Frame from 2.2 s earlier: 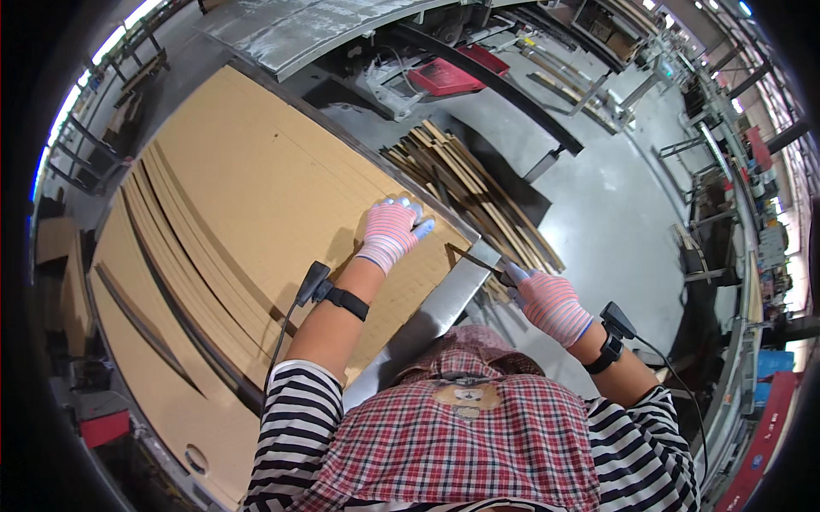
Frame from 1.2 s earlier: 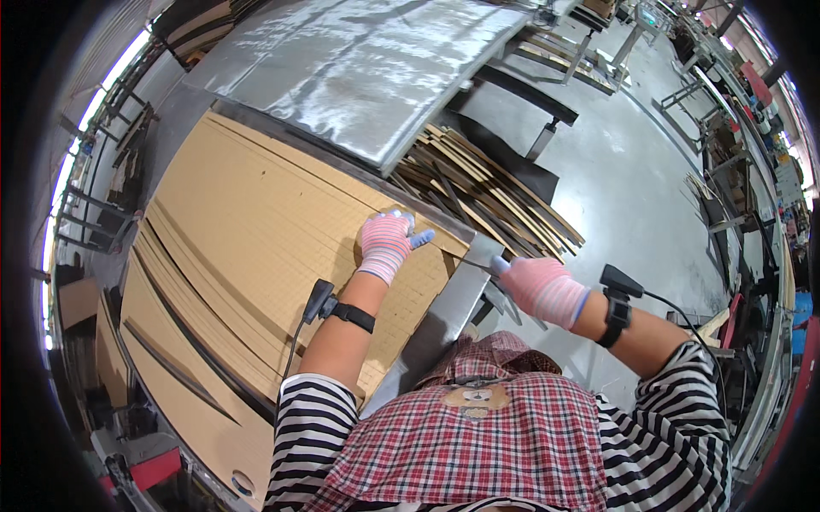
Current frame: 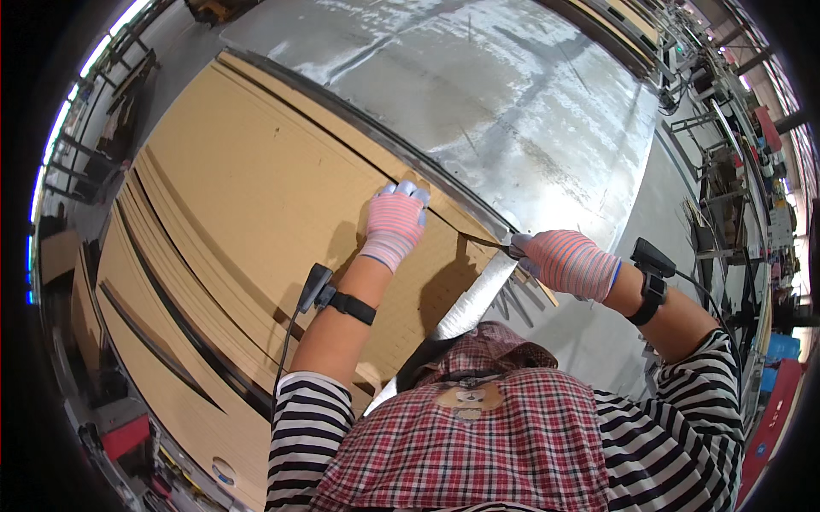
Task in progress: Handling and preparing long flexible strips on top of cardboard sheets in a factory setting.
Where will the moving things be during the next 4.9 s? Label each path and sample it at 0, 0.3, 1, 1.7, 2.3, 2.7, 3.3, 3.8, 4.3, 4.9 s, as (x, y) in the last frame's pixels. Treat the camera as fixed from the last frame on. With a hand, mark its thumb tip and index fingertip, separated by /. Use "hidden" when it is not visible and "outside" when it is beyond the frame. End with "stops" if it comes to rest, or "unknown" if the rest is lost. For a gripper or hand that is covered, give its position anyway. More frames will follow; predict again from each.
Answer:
long metal knife: (500, 246) (494, 250) (483, 258) (483, 262) (507, 285) (489, 278) (487, 283) (498, 292) (451, 335) (432, 309)
wide tan edge offcut: (361, 143) (364, 142) (373, 151) (390, 164) (434, 204) (430, 202) (430, 203) (433, 206) (423, 196) (418, 185)
left hand: (419, 210)/(420, 203) (425, 203)/(421, 200) (438, 211)/(416, 199) (442, 220)/(428, 211) (478, 250)/(467, 245) (473, 247)/(461, 242) (472, 247)/(460, 242) (475, 249)/(459, 243) (478, 256)/(462, 241) (459, 262)/(451, 246)
right hand: (537, 264)/(532, 254) (478, 247)/(477, 242) (508, 271)/(511, 271) (514, 285)/(510, 276) (536, 307)/(533, 297) (514, 301)/(510, 289) (518, 304)/(512, 291) (529, 313)/(525, 300) (511, 347)/(502, 332) (504, 246)/(495, 231)

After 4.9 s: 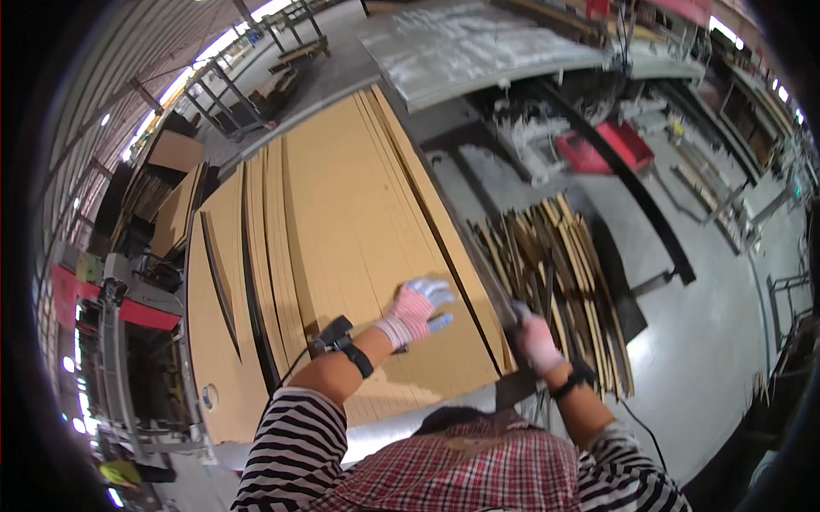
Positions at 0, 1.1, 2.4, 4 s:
wide tan edge offcut: (442, 224) (473, 272) (541, 391) hidden
left hand: (451, 319)/(453, 300) (453, 314)/(459, 292) (412, 227)/(418, 210) (191, 289)/(188, 289)
right hand: (517, 331)/(516, 311) (540, 423)/(542, 378) (526, 439)/(554, 423) (448, 188)/(447, 195)

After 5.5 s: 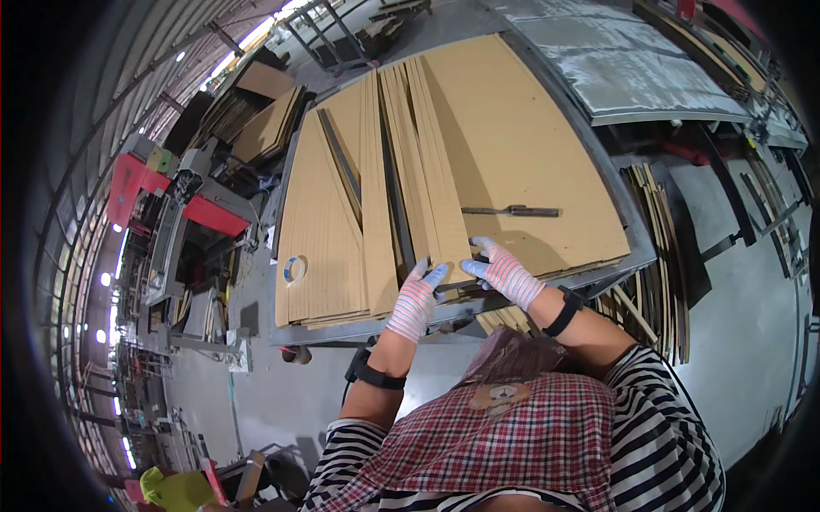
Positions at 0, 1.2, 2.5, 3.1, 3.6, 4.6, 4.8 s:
bundle of long tan and black strips: (433, 160) (443, 181) (532, 141) (522, 181) (520, 153) (462, 134) (462, 133)
left hand: (449, 271)/(438, 257) (492, 259)/(491, 258) (517, 294)/(519, 276) (525, 319)/(525, 294) (538, 301)/(530, 267) (475, 262)/(485, 261) (457, 253)/(472, 254)
right hand: (465, 266)/(474, 243) (493, 279)/(506, 256) (531, 275)/(539, 266) (527, 287)/(529, 283) (529, 308)/(537, 271) (479, 248)/(480, 242) (473, 236)/(486, 230)

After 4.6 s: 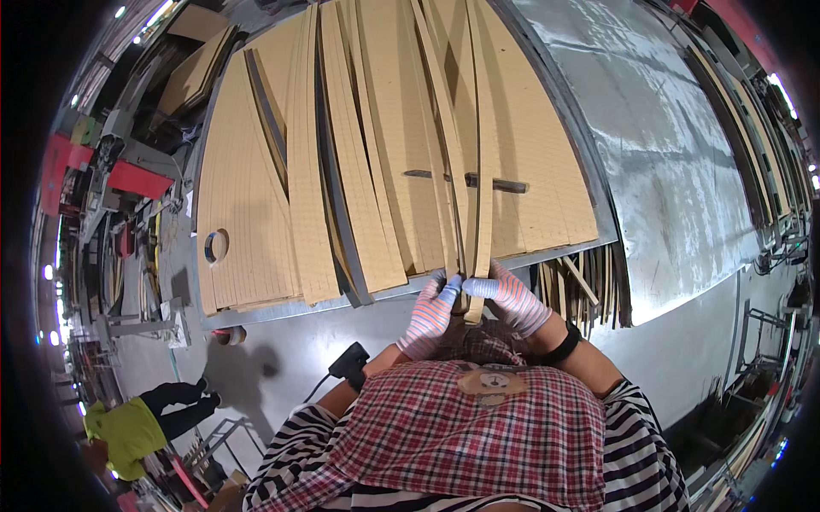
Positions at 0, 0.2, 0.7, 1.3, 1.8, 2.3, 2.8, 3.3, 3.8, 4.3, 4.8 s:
bundle of long tan and black strips: (459, 134) (456, 130) (442, 126) (481, 97) (464, 121) (493, 224) (518, 358) (498, 435) (580, 389) (570, 381) (526, 383)
single long black strip: hidden hidden hidden (428, 108) (482, 284) stops
left hand: (451, 281)/(460, 276) (428, 266)/(444, 265) (433, 272)/(434, 254) (436, 222)/(423, 202) (362, 299)/(347, 277) (359, 336)/(349, 309) (379, 408)/(371, 381) (468, 475)/(469, 452) (548, 434)/(552, 417) (558, 413)/(557, 403) (529, 422)/(527, 405)
right hand: (469, 287)/(462, 264) (460, 269)/(468, 249) (449, 262)/(449, 247) (481, 218)/(477, 196) (450, 279)/(458, 236) (478, 350)/(487, 324) (504, 428)/(518, 415) (510, 479)/(521, 455) (573, 447)/(570, 418) (556, 454)/(565, 426) (537, 462)/(544, 435)

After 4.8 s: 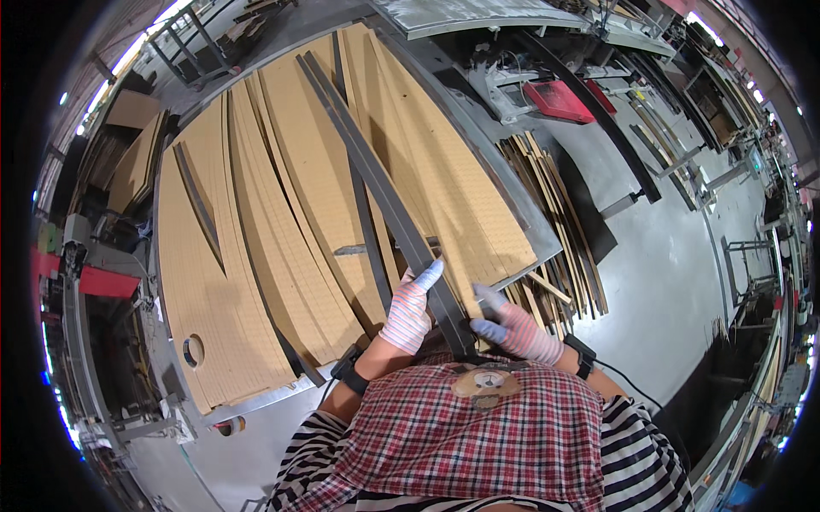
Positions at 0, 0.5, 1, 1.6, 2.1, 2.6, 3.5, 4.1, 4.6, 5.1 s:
bundle of long tan and black strips: (382, 189) (397, 173) (401, 159) (418, 171) (414, 165) (406, 129) (408, 108) (388, 74) (450, 140) (534, 228)
single long black strip: (361, 198) (361, 198) (361, 198) (361, 198) (346, 163) (387, 249) stops
left hand: (439, 263)/(435, 256) (441, 265)/(439, 253) (451, 264)/(446, 256) (395, 270)/(371, 233) (395, 256)/(372, 218) (424, 221)/(402, 189) (438, 187)/(461, 208) (434, 156)/(455, 140) (512, 252)/(495, 224) (589, 323)/(564, 289)
right hand: (482, 317)/(478, 285) (467, 321)/(456, 288) (477, 285)/(446, 291) (477, 277)/(453, 281) (476, 261)/(456, 267) (457, 207)/(441, 216) (448, 232)/(467, 208) (456, 254)/(482, 186) (547, 254)/(549, 227) (587, 338)/(593, 290)

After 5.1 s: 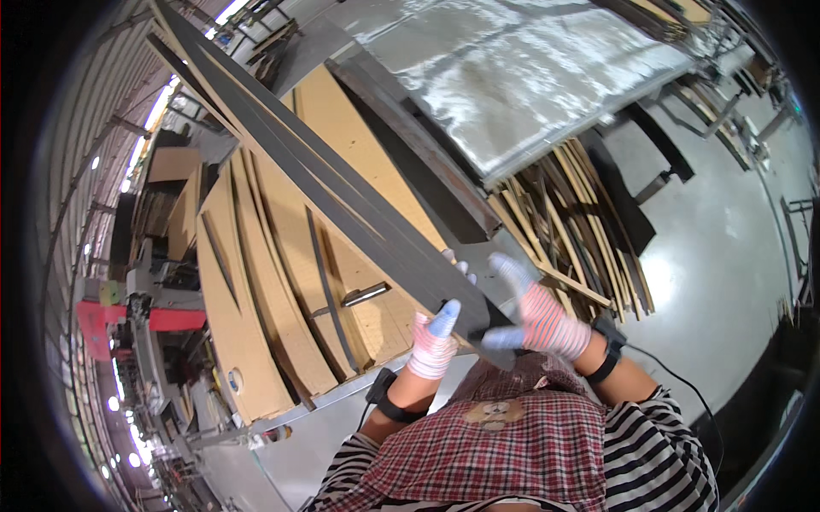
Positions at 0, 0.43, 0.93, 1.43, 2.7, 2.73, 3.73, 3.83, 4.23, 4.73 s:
bundle of long tan and black strips: (333, 192) (313, 192) (328, 185) (434, 220) (416, 206) (414, 204) (392, 167) (394, 174) (385, 157) (388, 161)
left hand: (459, 304)/(439, 259) (399, 288)/(400, 225) (403, 299)/(450, 242) (508, 307)/(484, 303) (425, 211)/(427, 207) (425, 207)/(425, 205) (400, 171)/(400, 168) (399, 172)/(399, 170) (411, 197)/(418, 190) (408, 182)/(397, 158)
right hand: (493, 326)/(501, 257) (481, 370)/(506, 311) (507, 394)/(534, 337) (554, 411)/(552, 371) (463, 279)/(469, 260) (464, 273)/(470, 256) (420, 217)/(439, 210) (426, 232)/(448, 225) (434, 229)/(450, 209) (447, 205)/(457, 194)

